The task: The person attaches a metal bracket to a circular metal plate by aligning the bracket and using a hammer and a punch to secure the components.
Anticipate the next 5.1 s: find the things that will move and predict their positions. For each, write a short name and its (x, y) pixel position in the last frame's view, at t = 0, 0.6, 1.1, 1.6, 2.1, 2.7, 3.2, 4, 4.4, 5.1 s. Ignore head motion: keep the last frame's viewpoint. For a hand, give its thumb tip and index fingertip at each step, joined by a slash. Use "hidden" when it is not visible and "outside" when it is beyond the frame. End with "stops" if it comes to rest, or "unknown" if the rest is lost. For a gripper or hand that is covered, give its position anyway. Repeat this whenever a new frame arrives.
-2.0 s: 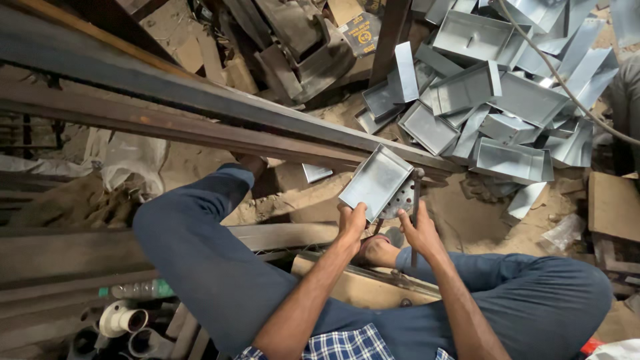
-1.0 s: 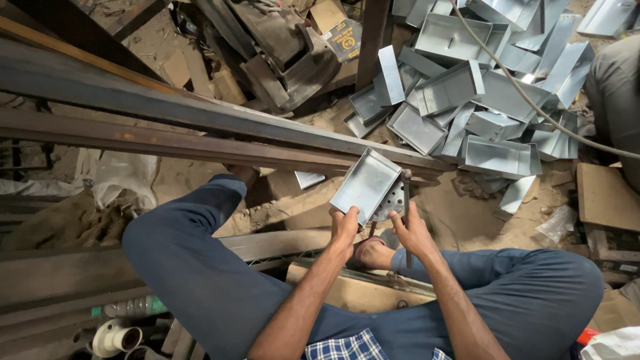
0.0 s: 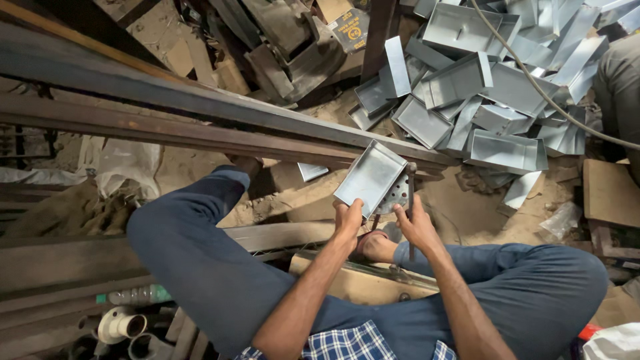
open rectangular sheet-metal box: (371, 178) (370, 180) (369, 180) (369, 179) (376, 196) (356, 211) (345, 194) (366, 193) (369, 173) (375, 176)
ball-peen hammer: (411, 198) (411, 200) (410, 199) (408, 199) (417, 195) (426, 192) (431, 206) (429, 206) (452, 199) (469, 180)
left hand: (361, 201)/(361, 196) (360, 203)/(358, 198) (359, 203)/(352, 199) (349, 190)/(322, 174) (370, 187)/(362, 154) (349, 174)/(348, 165) (326, 154)/(319, 137) (338, 162)/(326, 138) (337, 174)/(315, 141) (378, 170)/(386, 136)
right hand: (396, 207)/(404, 201) (395, 208)/(403, 205) (395, 207)/(402, 204) (392, 207)/(401, 205) (406, 191)/(406, 202) (421, 190)/(418, 199) (431, 204)/(423, 201) (426, 221)/(424, 224) (451, 208)/(440, 218) (466, 194)/(459, 190)

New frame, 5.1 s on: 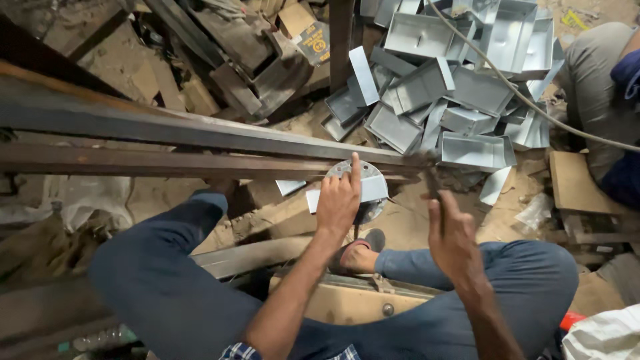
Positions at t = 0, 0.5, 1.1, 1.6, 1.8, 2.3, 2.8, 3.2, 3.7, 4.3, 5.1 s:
open rectangular sheet-metal box: (348, 194) (351, 195) (348, 191) (347, 202) (347, 191) (348, 195) (349, 196) (349, 197) (347, 191) (367, 202) (342, 191)
ball-peen hammer: (435, 191) (434, 184) (441, 187) (394, 209) (429, 183) (461, 191) (412, 204) (405, 206) (402, 202) (435, 214) (427, 204)
left hand: (351, 187)/(354, 154) (349, 187)/(349, 154) (349, 183)/(351, 149) (351, 185)/(349, 152) (348, 187)/(348, 153) (349, 184)/(347, 151) (350, 187)/(349, 153) (350, 187)/(349, 152) (349, 183)/(347, 147) (379, 220)/(360, 183) (363, 208)/(340, 168)
right hand: (433, 205)/(427, 201) (428, 206)/(434, 205) (426, 201)/(429, 195) (408, 205)/(415, 199) (417, 210)/(423, 205) (432, 206)/(438, 195) (408, 202)/(419, 195) (411, 212)/(420, 199) (404, 216)/(411, 208) (429, 219)/(418, 230) (412, 215)/(420, 210)

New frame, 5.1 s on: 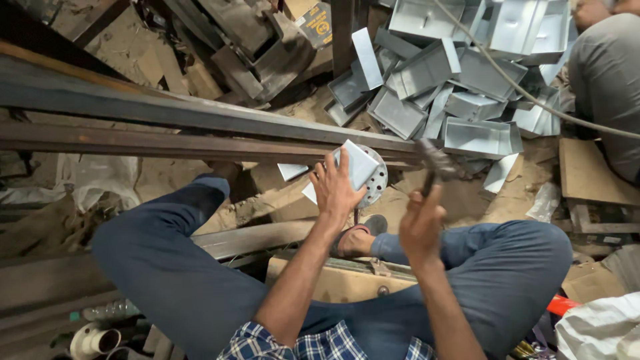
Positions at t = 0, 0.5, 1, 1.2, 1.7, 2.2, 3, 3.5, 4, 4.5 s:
open rectangular sheet-metal box: (343, 172) (354, 178) (352, 165) (352, 165) (351, 166) (350, 166) (359, 193) (368, 185) (359, 184) (353, 185)
ball-peen hammer: (428, 186) (423, 190) (446, 152) (426, 149) (409, 155) (398, 193) (435, 201) (446, 200) (420, 198) (405, 194)
left hand: (364, 190)/(341, 149) (366, 184)/(353, 154) (364, 172)/(349, 156) (363, 174)/(348, 158) (363, 174)/(347, 156) (363, 175)/(346, 157) (364, 162)/(365, 136) (401, 171)/(382, 156) (360, 202)/(346, 155) (361, 204)/(342, 160)
right hand: (412, 197)/(421, 193) (421, 198)/(414, 200) (440, 167)/(433, 169) (414, 163)/(419, 156) (394, 163)/(400, 162) (396, 193)/(401, 190) (434, 208)/(423, 219) (444, 208)/(432, 218) (421, 207)/(416, 208) (410, 201)/(416, 201)

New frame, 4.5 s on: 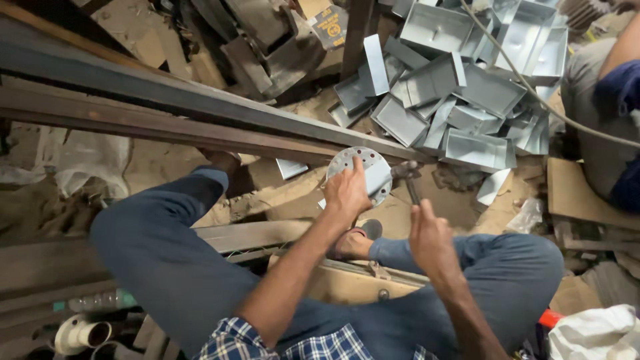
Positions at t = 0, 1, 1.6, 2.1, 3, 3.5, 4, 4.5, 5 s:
open rectangular sheet-metal box: (360, 184) (361, 181) (363, 177) (361, 177) (361, 177) (364, 199) (359, 173) (349, 163) (350, 163)
ball-peen hammer: (414, 196) (419, 187) (452, 172) (437, 186) (428, 192) (432, 201) (422, 204) (456, 196) (411, 211)
left hand: (367, 203)/(351, 158) (366, 200)/(348, 152) (368, 194)/(350, 152) (366, 196)/(347, 155) (363, 194)/(346, 155) (379, 200)/(331, 156) (375, 184)/(333, 148) (368, 185)/(332, 144) (366, 186)/(332, 145)
right hand: (419, 203)/(424, 204) (420, 198)/(427, 205) (439, 198)/(442, 204) (435, 199)/(436, 199) (415, 206)/(420, 197) (430, 209)/(419, 217) (417, 215)/(412, 212) (451, 211)/(443, 208) (413, 228)/(413, 229)

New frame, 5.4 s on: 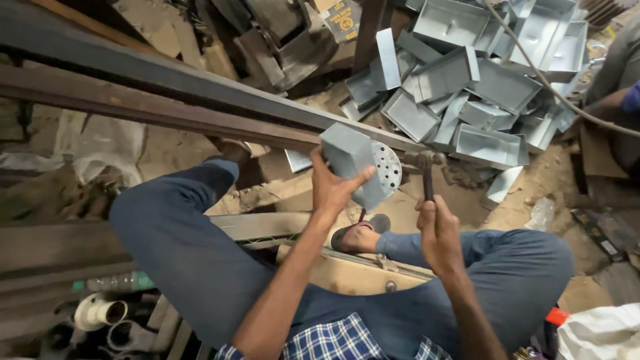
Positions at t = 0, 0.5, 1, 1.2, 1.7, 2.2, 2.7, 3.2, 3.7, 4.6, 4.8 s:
open rectangular sheet-metal box: (352, 163) (342, 175) (344, 174) stops
ball-peen hammer: (428, 190) (422, 189) (415, 193) (426, 192) (420, 202) (406, 199) stops
left hand: (373, 171)/(326, 142) (330, 172)/(332, 179) (336, 169)/(332, 169) (339, 167)/(336, 169) (338, 165)/(333, 167) (343, 171)/(323, 170) (343, 170)/(323, 172) (342, 170)/(331, 168) (342, 172)/(337, 168) (342, 172)/(328, 176) (343, 172)/(327, 177)
right hand: (427, 203)/(419, 210) (423, 197)/(414, 206) (416, 200)/(411, 206) (425, 205)/(421, 208) (417, 213)/(413, 211) (401, 207)/(406, 214) (400, 209)/(400, 213) (395, 210)/(400, 210) (398, 211)/(400, 214) stops

